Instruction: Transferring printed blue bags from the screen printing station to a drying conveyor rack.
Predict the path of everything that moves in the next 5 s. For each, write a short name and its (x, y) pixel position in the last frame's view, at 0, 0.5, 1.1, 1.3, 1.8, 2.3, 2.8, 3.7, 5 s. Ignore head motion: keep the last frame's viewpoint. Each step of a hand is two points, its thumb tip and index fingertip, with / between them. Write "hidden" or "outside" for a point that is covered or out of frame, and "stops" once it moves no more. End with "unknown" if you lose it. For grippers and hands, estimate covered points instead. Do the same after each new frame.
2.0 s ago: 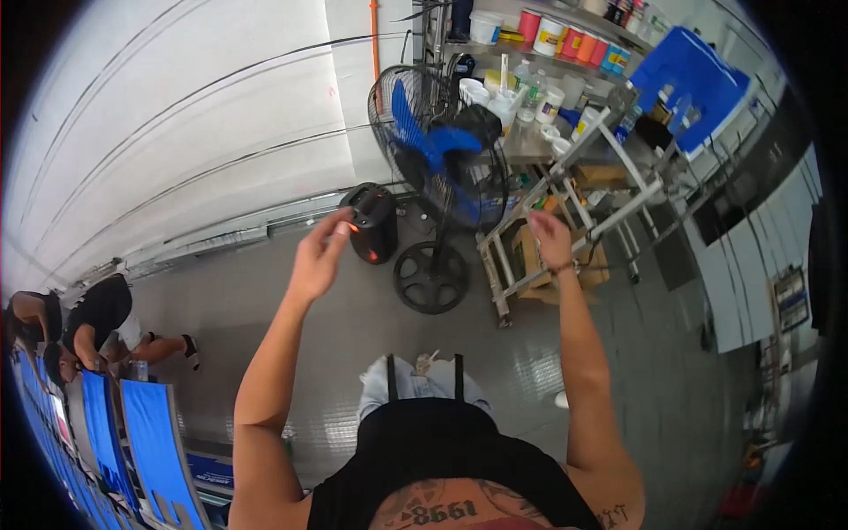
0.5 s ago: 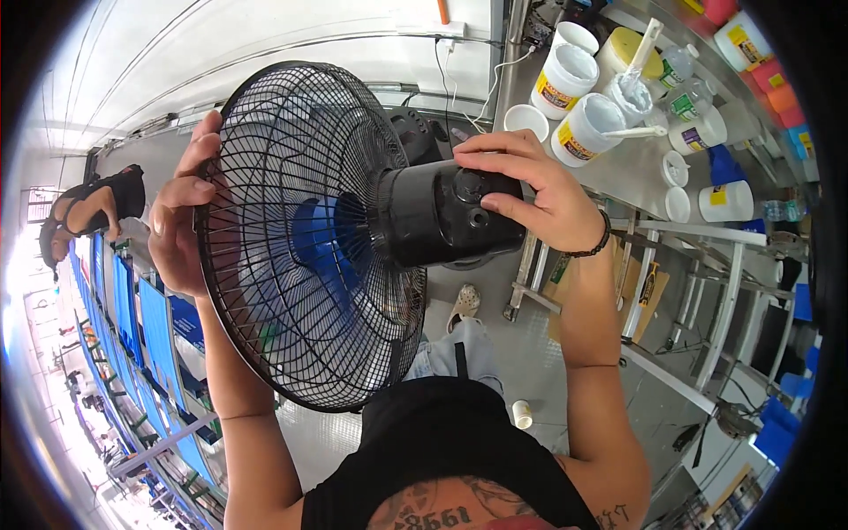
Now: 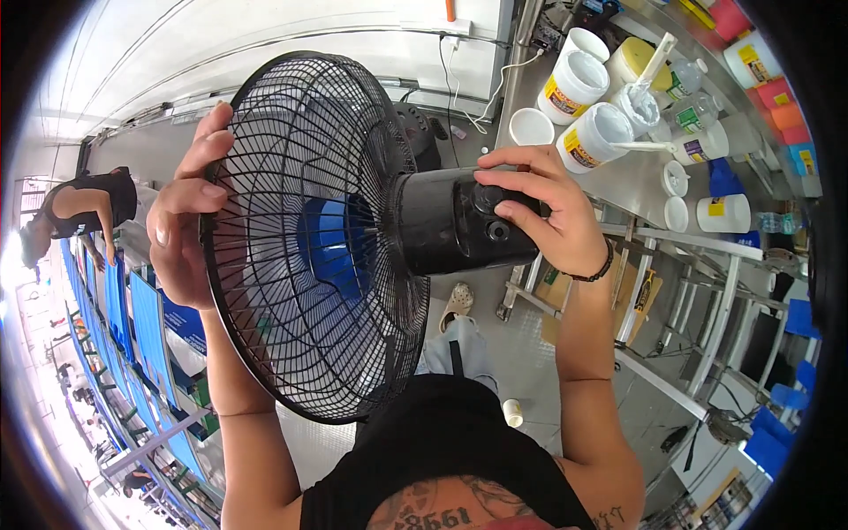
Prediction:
black pedestal fan with blue blades: (351, 236) (361, 239) (395, 225) (413, 222) (455, 226) stops
left hand: (151, 240)/(211, 204) (166, 189)/(253, 166) (305, 30)/(385, 61) (330, 1)/outside (286, 360)/(289, 365) (222, 306)/(228, 308) (309, 262)/(318, 266) (228, 236)/(235, 241) (130, 258)/(135, 269)
right hand: (506, 208)/(485, 179) (514, 209)/(503, 177) (544, 196)/(528, 164) (575, 193)/(558, 149) (503, 259)/(494, 256) (312, 176)/(314, 175) (274, 140)/(280, 141) (211, 147)/(212, 148) (118, 258)/(113, 264)

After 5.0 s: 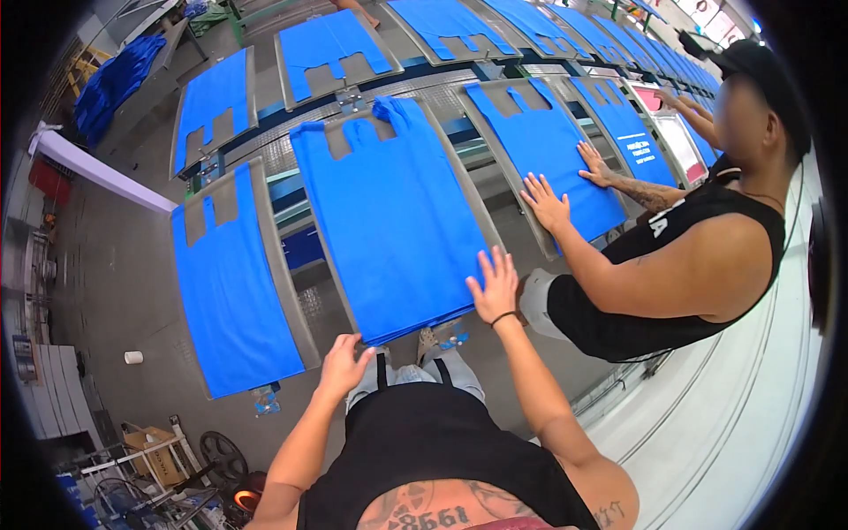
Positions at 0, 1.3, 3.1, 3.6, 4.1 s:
left hand: (373, 354)/(360, 334) (472, 274)/(475, 251) (608, 278)/(615, 260) (500, 419)/(490, 410) (608, 417)/(594, 409)
right hand: (471, 279)/(484, 252) (491, 394)/(489, 390) (260, 386)/(267, 382) (579, 409)/(575, 412) (595, 396)/(591, 392)

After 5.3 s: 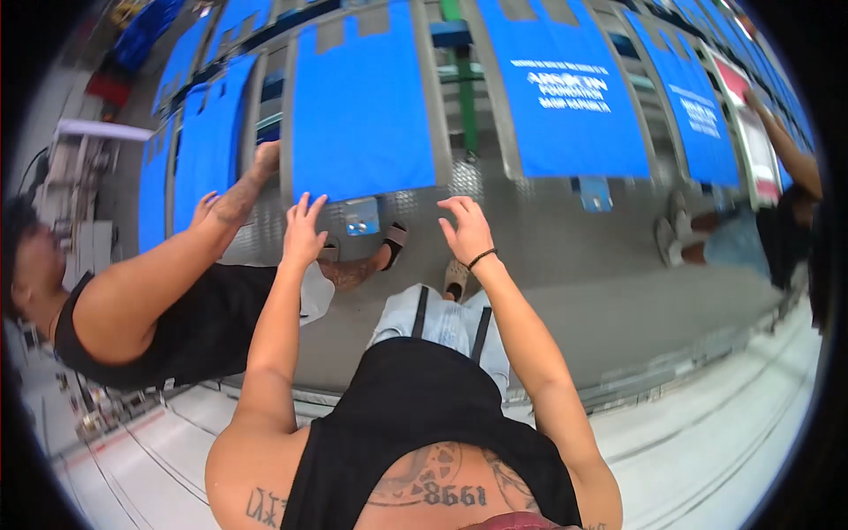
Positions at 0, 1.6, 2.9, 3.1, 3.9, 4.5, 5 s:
blue bag with white print: (563, 86) (563, 86) (536, 82) (535, 81) (675, 177) (697, 323) (688, 273)
left hand: (321, 232)/(320, 198) (357, 176)/(381, 160) (509, 164)/(483, 164) (501, 161)/(475, 162) (657, 267)/(654, 250) (711, 300)/(727, 274) (694, 259)/(695, 256)
right hand: (443, 224)/(442, 208) (464, 189)/(467, 178) (622, 138)/(616, 135) (626, 141)/(616, 134) (756, 233)/(758, 222) (726, 313)/(730, 299) (705, 292)/(710, 277)

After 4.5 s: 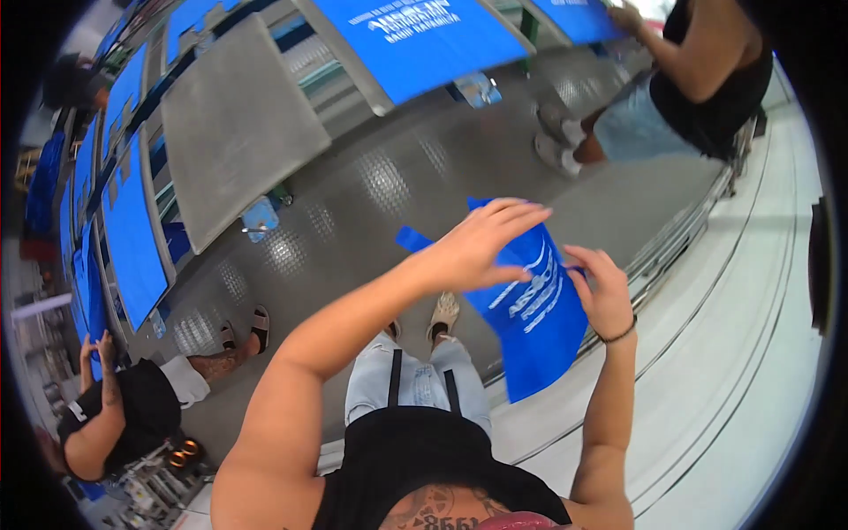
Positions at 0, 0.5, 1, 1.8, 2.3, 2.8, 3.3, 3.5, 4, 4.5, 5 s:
blue bag with white print: (530, 305) (519, 218) (415, 168) (377, 142) (358, 145) (319, 123) (328, 124) (325, 125) (319, 131) (330, 128) (330, 132)
left hand: (518, 275)/(537, 221) (496, 214)/(497, 208) (362, 154)/(362, 152) (323, 141)/(319, 136) (293, 112)/(290, 110) (257, 97)/(253, 96) (283, 140)/(278, 140) (298, 148)/(287, 151) (284, 150)/(271, 148) (328, 167)/(314, 158) (373, 123)/(362, 105)
right hand: (577, 276)/(574, 252) (547, 247)/(547, 222) (473, 152)/(474, 149) (424, 102)/(428, 96) (399, 94)/(396, 81) unknown

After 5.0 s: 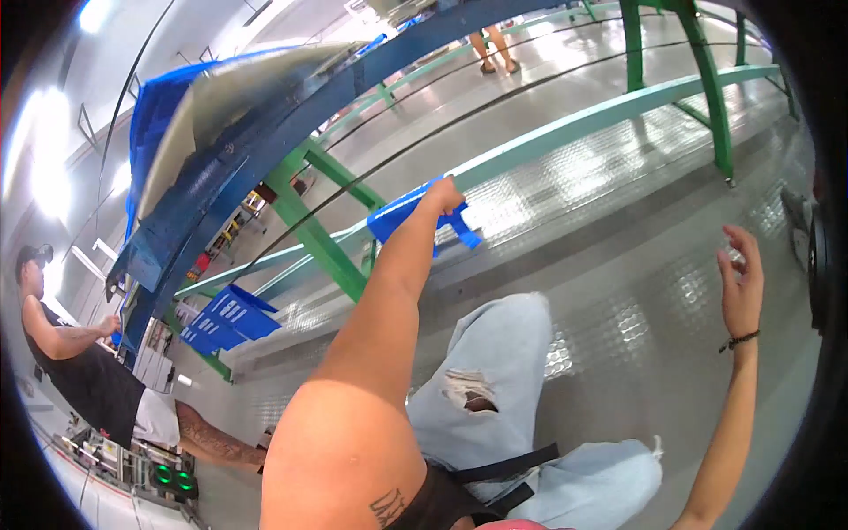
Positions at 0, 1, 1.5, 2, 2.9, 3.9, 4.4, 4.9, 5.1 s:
blue bag with white print: (413, 216) (396, 167) stops
blue bag with white print: outside outside outside outside outside hidden hidden (405, 474) (382, 439)
left hand: (465, 204)/(454, 181) (460, 342)/(468, 324) outside outside unknown

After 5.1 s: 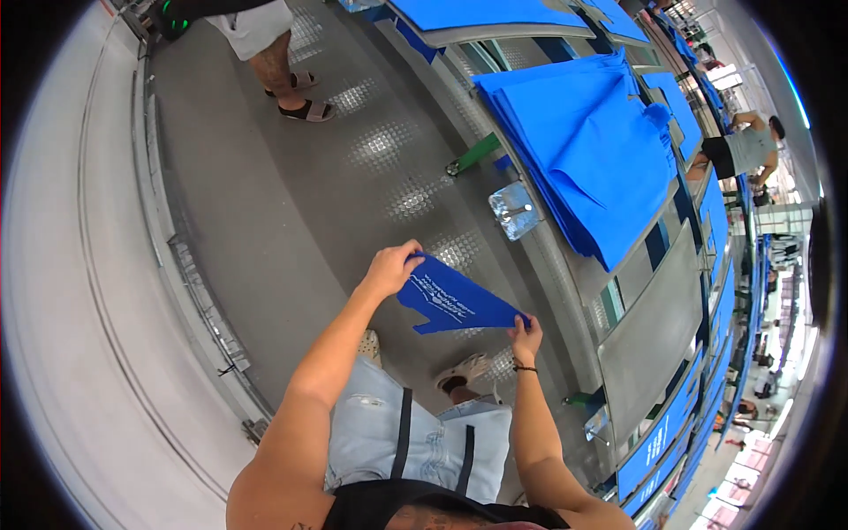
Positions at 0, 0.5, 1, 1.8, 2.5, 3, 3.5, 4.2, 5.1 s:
blue bag with white print: (453, 298) (471, 255) (485, 250) (508, 246) (501, 247) (468, 251) (468, 251) (468, 251) hidden
left hand: (423, 260)/(420, 253) (464, 222)/(465, 211) (472, 212)/(472, 208) (484, 215)/(485, 204) (394, 294)/(396, 286) (367, 320)/(374, 308) (315, 337)/(315, 327) (333, 363)/(332, 355) (501, 440)/(509, 437)
right hand: (516, 317)/(518, 316) (541, 268)/(546, 265) (549, 267)/(551, 270) (560, 253)/(567, 251) (534, 280)/(545, 269) (443, 289)/(447, 279) (402, 285)/(408, 287) (404, 408)/(409, 400) (503, 475)/(507, 472)

